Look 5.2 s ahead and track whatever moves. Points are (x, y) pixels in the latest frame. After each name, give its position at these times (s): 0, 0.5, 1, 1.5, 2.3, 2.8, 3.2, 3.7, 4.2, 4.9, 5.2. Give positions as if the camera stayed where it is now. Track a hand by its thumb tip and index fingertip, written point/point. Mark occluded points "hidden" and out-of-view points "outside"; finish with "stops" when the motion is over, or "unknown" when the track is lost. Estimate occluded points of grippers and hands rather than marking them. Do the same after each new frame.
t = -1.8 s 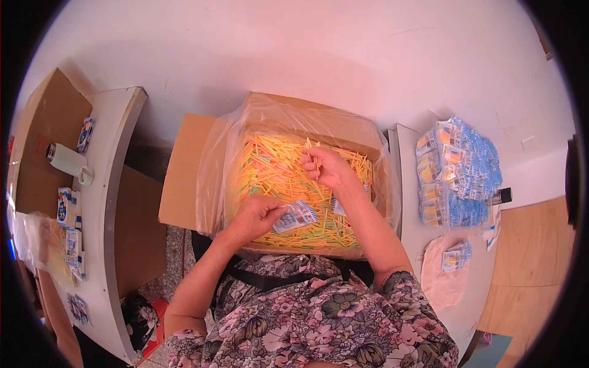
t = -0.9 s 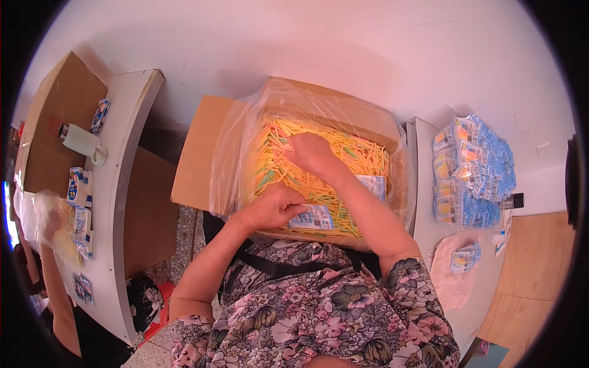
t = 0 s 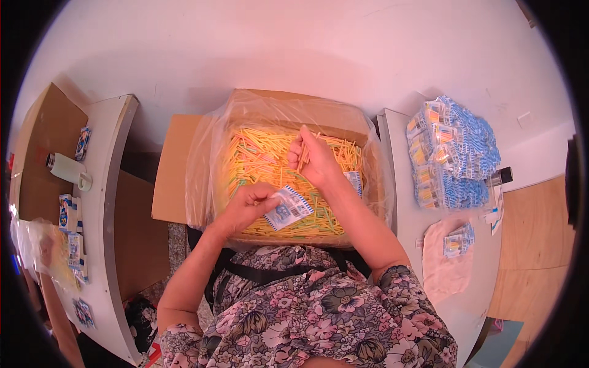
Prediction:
small blue-striped plastic packet: (288, 208) (334, 210) (332, 219) (336, 221) (328, 195) (333, 193) (331, 199) (344, 195) (455, 241) stops
bunch of yellow sticks: (303, 156) (313, 169) (322, 182) (332, 195) (344, 217) (362, 212) (348, 193) hidden hidden hidden hidden
left hand: (280, 204)/(280, 207) (322, 206)/(327, 207) (324, 208)/(328, 205) (326, 212)/(329, 209) (321, 193)/(324, 197) (319, 196)/(323, 193) (323, 202)/(327, 197) (323, 200)/(324, 201) (316, 204)/(318, 196) (332, 183)/(332, 169) (333, 177)/(335, 169)
right hand: (301, 128)/(297, 141) (317, 172)/(303, 177) (325, 178)/(316, 166) (334, 176)/(339, 182) (335, 205)/(332, 195) (353, 194)/(356, 201) (343, 175)/(348, 183) (342, 196)/(348, 188) (453, 245)/(461, 238) (449, 238)/(458, 230) (417, 227)/(423, 220)

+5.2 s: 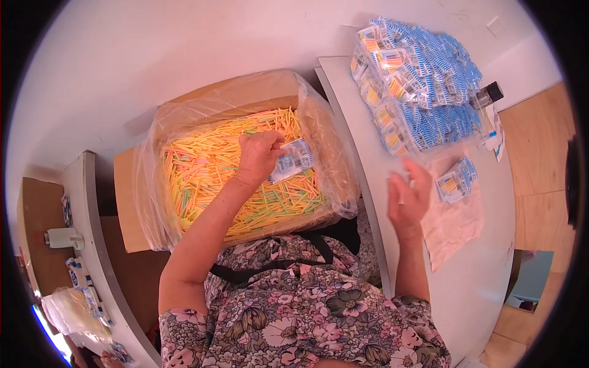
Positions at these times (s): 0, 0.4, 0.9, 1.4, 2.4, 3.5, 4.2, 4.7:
small blue-striped plastic packet: (291, 157) (259, 154) (150, 166) (160, 165) (226, 201) (231, 200) (203, 201) (236, 189)
bunch of yellow sticks: hidden hidden hidden hidden (215, 171) (213, 180) (185, 191) (213, 176)
left hand: (281, 153)/(279, 144) (253, 150)/(259, 152) (146, 167)/(155, 161) (158, 167)/(166, 162) (225, 196)/(226, 193) (227, 199)/(237, 196) (201, 199)/(210, 193) (229, 190)/(235, 188)
right hand: (392, 181)/(394, 172) (272, 148)/(281, 146) (215, 175)/(217, 167) (214, 167)/(217, 165) (219, 170)/(214, 161) (236, 182)/(221, 160) (219, 167)/(222, 165) (241, 183)/(246, 178)

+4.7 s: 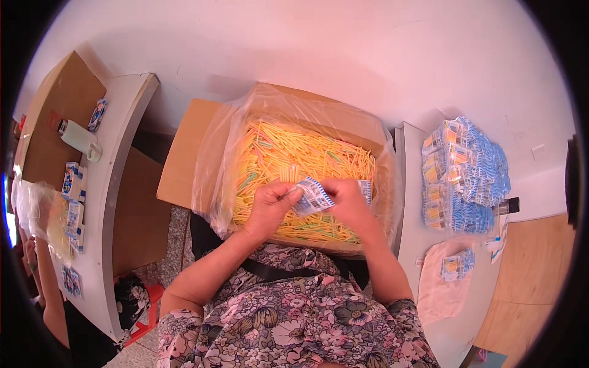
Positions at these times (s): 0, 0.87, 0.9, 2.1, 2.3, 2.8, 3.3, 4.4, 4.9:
small blue-striped plastic packet: (311, 197) (323, 192) (324, 192) (340, 191) (339, 201) (348, 205) (388, 235) (457, 265) (457, 265)
small blue-striped plastic packet: (364, 191) (364, 191) (364, 191) (364, 191) (364, 191) (364, 191) (364, 191) (356, 186) (308, 195)
bunch of yellow sticks: (290, 175) (342, 228) (348, 223) (385, 201) (374, 200) hidden hidden hidden hidden
left hand: (300, 194)/(303, 195) (315, 200)/(319, 196) (316, 200)/(320, 196) (332, 195)/(336, 191) (333, 205)/(338, 202) (343, 203)/(350, 200) (361, 213)/(365, 212) (344, 180)/(343, 171) (296, 196)/(298, 195)
right hand: (314, 194)/(318, 191) (337, 220)/(343, 220) (344, 213)/(349, 215) (382, 181)/(382, 189) (372, 180)/(370, 190) (368, 195)/(376, 195) (395, 240)/(404, 226) (436, 249)/(446, 244) (316, 169)/(324, 174)

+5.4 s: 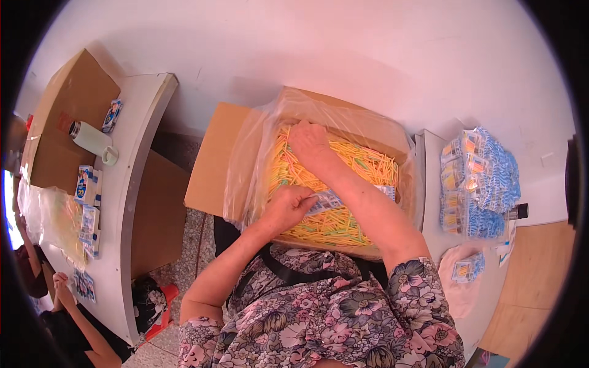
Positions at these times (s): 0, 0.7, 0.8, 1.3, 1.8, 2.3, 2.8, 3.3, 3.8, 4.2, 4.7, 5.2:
small blue-striped plastic packet: (323, 201) (317, 205) (318, 205) (320, 204) (322, 204) (333, 201) (344, 223) (381, 228) (390, 231) (398, 240) (392, 238) (377, 214)
bunch of yellow sticks: hidden hidden hidden hidden (317, 148) (339, 154) (339, 178) (356, 190) (360, 190) (368, 200) (374, 203) (381, 209)
left hand: (312, 200)/(308, 201) (314, 202)/(312, 200) (314, 202)/(313, 201) (315, 203)/(312, 203) (314, 204)/(309, 204) (310, 204)/(308, 203) (323, 220)/(326, 219) (342, 221)/(346, 217) (357, 224)/(362, 221) (361, 227)/(363, 225) (358, 224)/(360, 220) (341, 208)/(345, 208)
right hand: (296, 142)/(296, 137) (298, 142)/(303, 140) (295, 140)/(300, 142) (288, 135)/(293, 135) (313, 137)/(313, 148) (334, 140)/(332, 146) (338, 149)/(332, 160) (356, 173)/(339, 177) (355, 191)/(343, 191) (360, 200)/(352, 183) (359, 197)/(366, 197) (350, 226)/(355, 226)

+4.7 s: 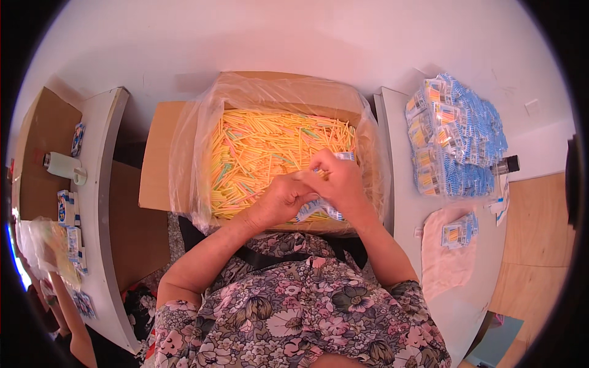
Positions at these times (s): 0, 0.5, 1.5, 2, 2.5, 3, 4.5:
small blue-striped plastic packet: (318, 210) (300, 186) (304, 182) (316, 188) (337, 183) (456, 229) (457, 232)
small blue-striped plastic packet: (342, 161) (342, 161) (342, 161) (342, 161) (342, 161) (342, 161) (283, 201)
bunch of yellow sticks: (325, 174) (333, 179) (351, 191) (333, 175) hidden hidden hidden
left hand: (313, 199)/(316, 194) (292, 185)/(298, 184) (299, 184)/(302, 181) (306, 191)/(312, 185) (327, 181)/(334, 182) (311, 171)/(318, 158) (276, 194)/(273, 194)
right hand: (306, 169)/(316, 168) (311, 202)/(318, 202) (339, 164)/(341, 178) (322, 155)/(332, 166) (355, 170)/(359, 165) (457, 230)/(461, 227) (283, 151)/(295, 156)

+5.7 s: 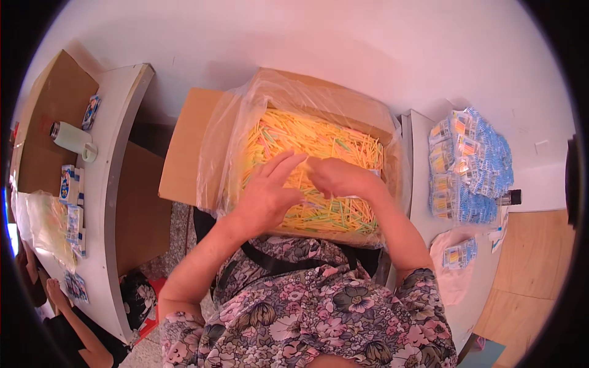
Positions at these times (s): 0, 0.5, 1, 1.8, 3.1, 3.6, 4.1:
small blue-striped plastic packet: hidden (329, 214) (337, 217) (330, 196) (322, 182) (330, 180) (335, 186)
bunch of yellow sticks: (308, 169) (328, 185) (336, 188) (358, 188) hidden hidden hidden
left hand: (296, 193)/(301, 189) (318, 210)/(317, 208) (329, 208)/(330, 205) (320, 197)/(324, 194) (314, 184)/(320, 184) (316, 179)/(322, 179) (318, 187)/(323, 180)
right hand: (312, 176)/(317, 180) (332, 195)/(330, 185) (331, 176)/(340, 181) (355, 163)/(357, 176) (327, 168)/(325, 159) (315, 130)/(319, 130) (344, 177)/(346, 174)

